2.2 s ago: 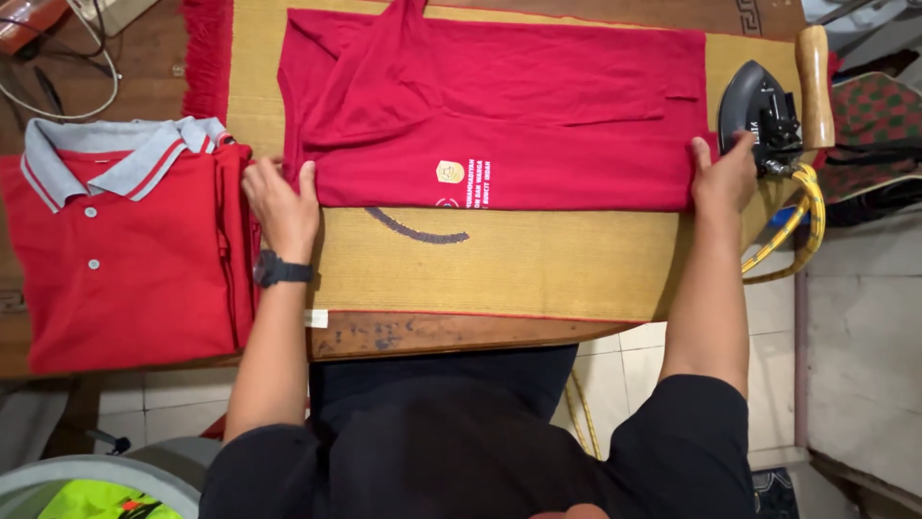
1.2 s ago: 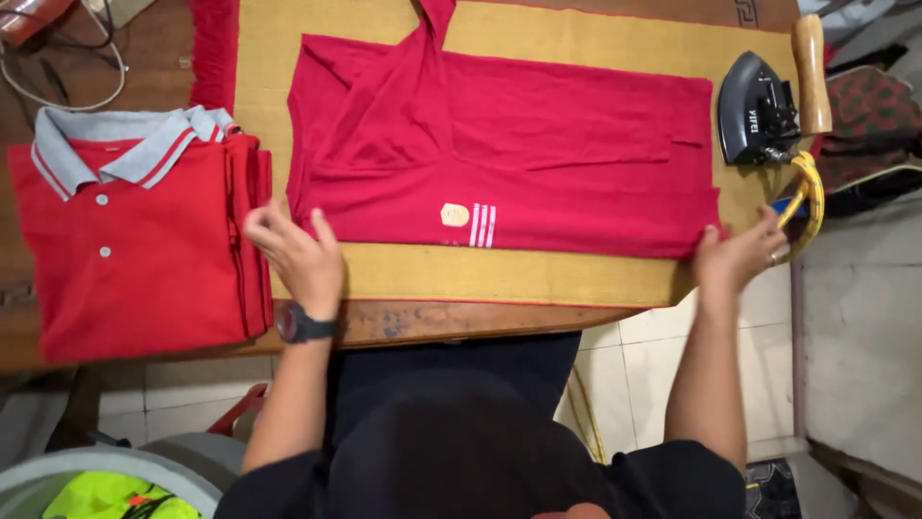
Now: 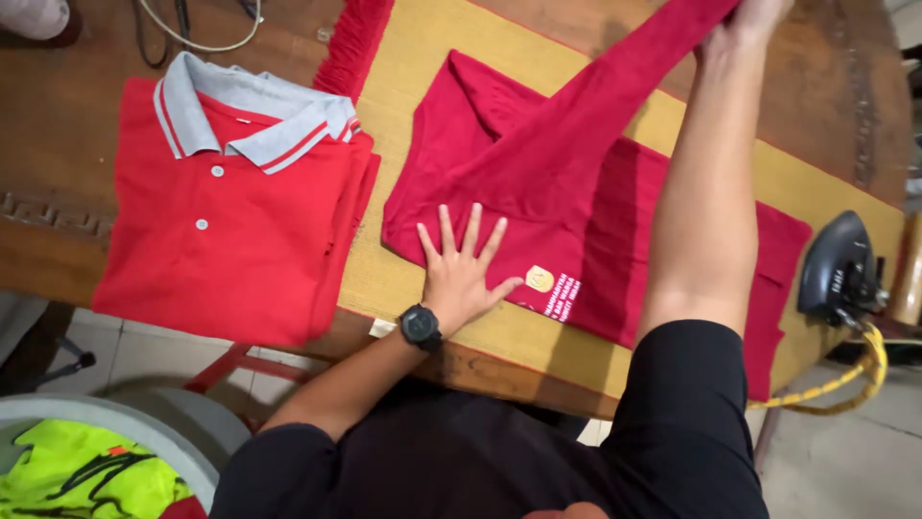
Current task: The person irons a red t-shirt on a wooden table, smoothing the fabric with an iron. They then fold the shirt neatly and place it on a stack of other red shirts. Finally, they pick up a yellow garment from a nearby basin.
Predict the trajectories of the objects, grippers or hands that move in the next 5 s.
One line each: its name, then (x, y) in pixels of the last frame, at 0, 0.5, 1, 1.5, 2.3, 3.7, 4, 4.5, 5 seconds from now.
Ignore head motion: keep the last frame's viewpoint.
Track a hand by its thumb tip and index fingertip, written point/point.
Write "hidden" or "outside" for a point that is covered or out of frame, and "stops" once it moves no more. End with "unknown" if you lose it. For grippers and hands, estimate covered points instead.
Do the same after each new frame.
crimson long-sleeved t-shirt: (588, 223) (609, 254) (597, 245) (602, 252) (615, 261) (593, 232) (583, 228) stops
left hand: (521, 283)/(502, 221) (521, 277)/(492, 228) (512, 260)/(490, 223) (500, 257)/(476, 222) (491, 240)/(498, 223) (459, 251)/(461, 205) (400, 222)/(399, 209) (392, 232)/(383, 209) (544, 247)/(561, 224)

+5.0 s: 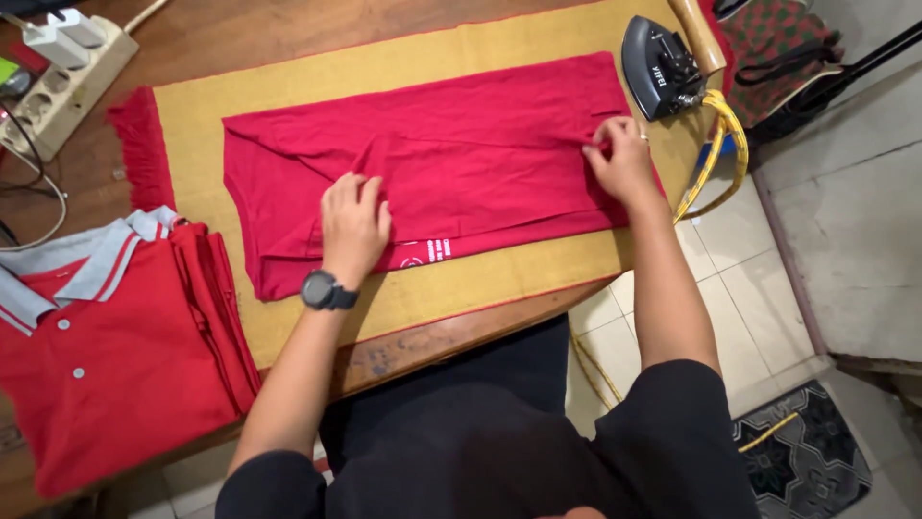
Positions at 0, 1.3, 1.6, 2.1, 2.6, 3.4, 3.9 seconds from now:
black iron with wooden handle: (667, 63) (667, 63) (667, 63) (667, 63) (661, 64) (652, 85) (550, 140)
left hand: (383, 206)/(377, 179) (410, 200)/(395, 159) (413, 202)/(398, 161) (412, 201)/(397, 160) (411, 199)/(401, 158) (408, 203)/(399, 162) (479, 201)/(469, 163)
right hand: (586, 146)/(598, 135) (552, 159)/(566, 124) (613, 128)/(623, 104) (626, 149)/(631, 147) (686, 57)/(701, 52) (674, 56)/(704, 25) (552, 119)/(571, 85)

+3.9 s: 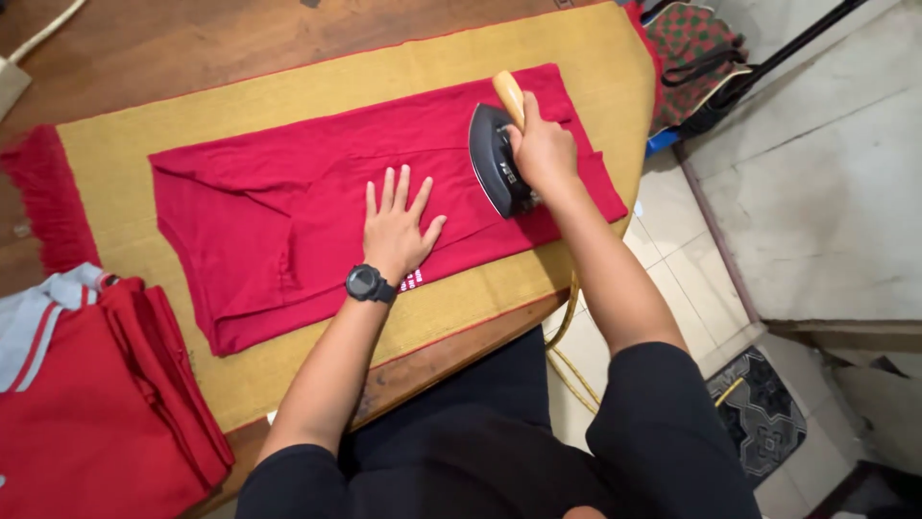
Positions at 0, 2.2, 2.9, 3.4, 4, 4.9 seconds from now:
crimson long-sleeved t-shirt: (386, 206) (386, 206) (379, 212) (351, 218) stops
black iron with wooden handle: (507, 151) (593, 51) (603, 58) stops
right hand: (508, 131)/(524, 96) (584, 23)/(622, 7) (519, 111)/(539, 102) (499, 141)/(498, 117) (507, 125)/(509, 111) (529, 249)/(523, 235)

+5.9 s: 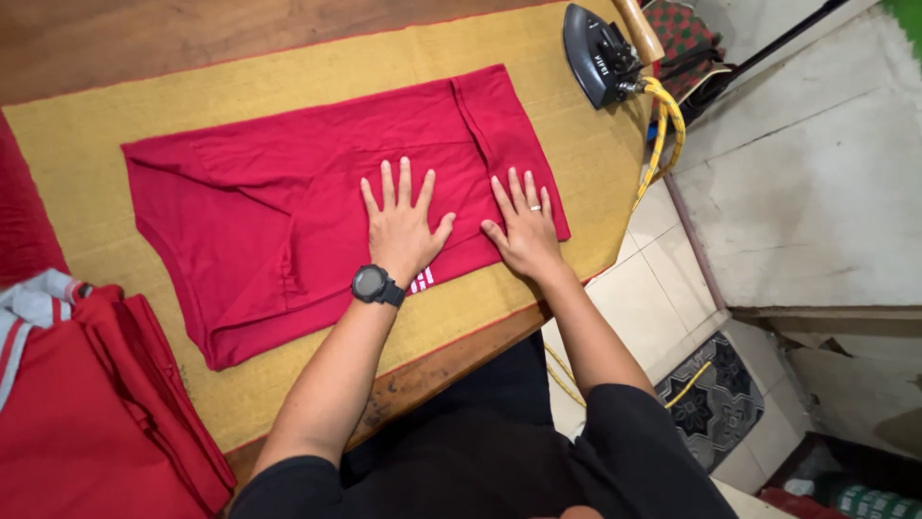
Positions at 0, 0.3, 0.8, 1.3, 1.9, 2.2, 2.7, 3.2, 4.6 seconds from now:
crimson long-sleeved t-shirt: (350, 213) (350, 213) (350, 213) (357, 212) (314, 226) (292, 215) (384, 233) (385, 236) (424, 199)
left hand: (452, 217)/(433, 172) (452, 217)/(433, 170) (452, 216)/(433, 170) (451, 217)/(432, 174) (367, 160)/(367, 148) (226, 188)/(197, 179) (317, 262)/(274, 237) (281, 201)/(231, 189) (389, 204)/(341, 164)
right hand: (483, 220)/(492, 179) (473, 136)/(493, 88) (432, 106)/(457, 70) (516, 176)/(539, 167) (373, 267)/(363, 225) (407, 197)/(427, 174) (452, 210)/(468, 179) (451, 222)/(478, 182) (535, 141)/(556, 117)

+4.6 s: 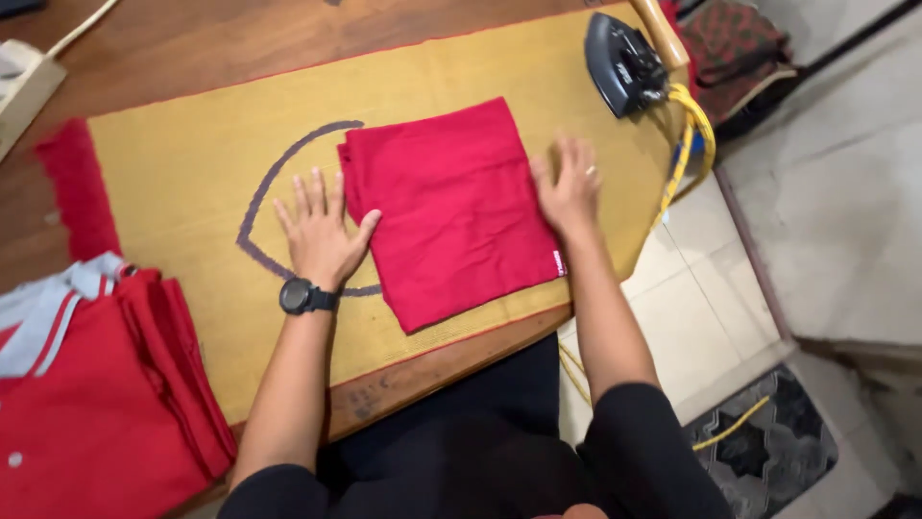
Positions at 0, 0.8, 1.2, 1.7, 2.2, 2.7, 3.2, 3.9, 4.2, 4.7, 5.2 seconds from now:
black iron with wooden handle: (631, 62) (631, 62) (631, 62) (631, 62) (575, 47) (548, 115) (466, 211) (402, 261) (386, 227) (319, 246) (297, 183)
yellow mat with red fringe: (411, 199) (413, 197) (409, 184) (376, 199) stops
left hand: (381, 213)/(342, 174) (146, 196)/(154, 178) (146, 213)/(103, 200) (300, 234)/(260, 205) (416, 214)/(389, 170) (428, 236)/(407, 194) (421, 273)/(386, 224) (406, 332)/(386, 281) (409, 350)/(382, 299) stops
right hand: (534, 157)/(559, 133) (501, 138)/(522, 103) (498, 132)/(523, 94) (502, 143)/(516, 108) (570, 30)/outside (555, 81)/(573, 69) (482, 171)/(503, 140) (427, 238)/(419, 198) (404, 191)/(404, 148) (357, 209)/(355, 165) (306, 126)/(319, 95)

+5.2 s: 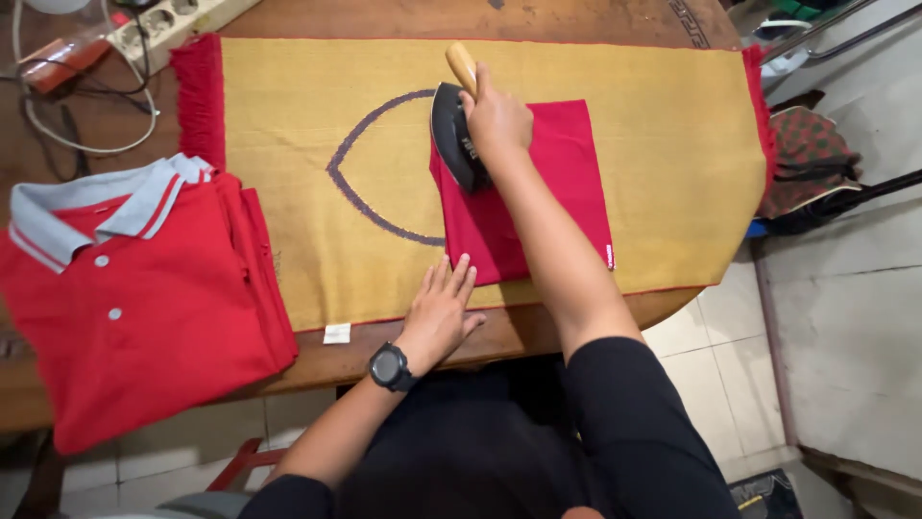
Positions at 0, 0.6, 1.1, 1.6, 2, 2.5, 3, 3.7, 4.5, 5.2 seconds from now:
black iron with wooden handle: (462, 130) (534, 224) (538, 234) (547, 259) (525, 210) (503, 163) (593, 205) (552, 143) (583, 154) (660, 130)
left hand: (483, 319)/(473, 268) (498, 308)/(492, 262) (498, 309)/(482, 270) (496, 312)/(483, 274) (494, 307)/(481, 273) (497, 303)/(480, 275) (525, 232)/(501, 228) (520, 208)/(496, 157) (512, 201)/(497, 157) (513, 199)/(496, 156)
right hand: (462, 93)/(481, 72) (538, 205)/(552, 166) (545, 225)/(542, 186) (551, 247)/(545, 211) (529, 198)/(533, 158) (498, 136)/(516, 106) (604, 180)/(636, 159) (548, 117)/(558, 94) (589, 123)/(606, 101) (576, 167)/(605, 167)

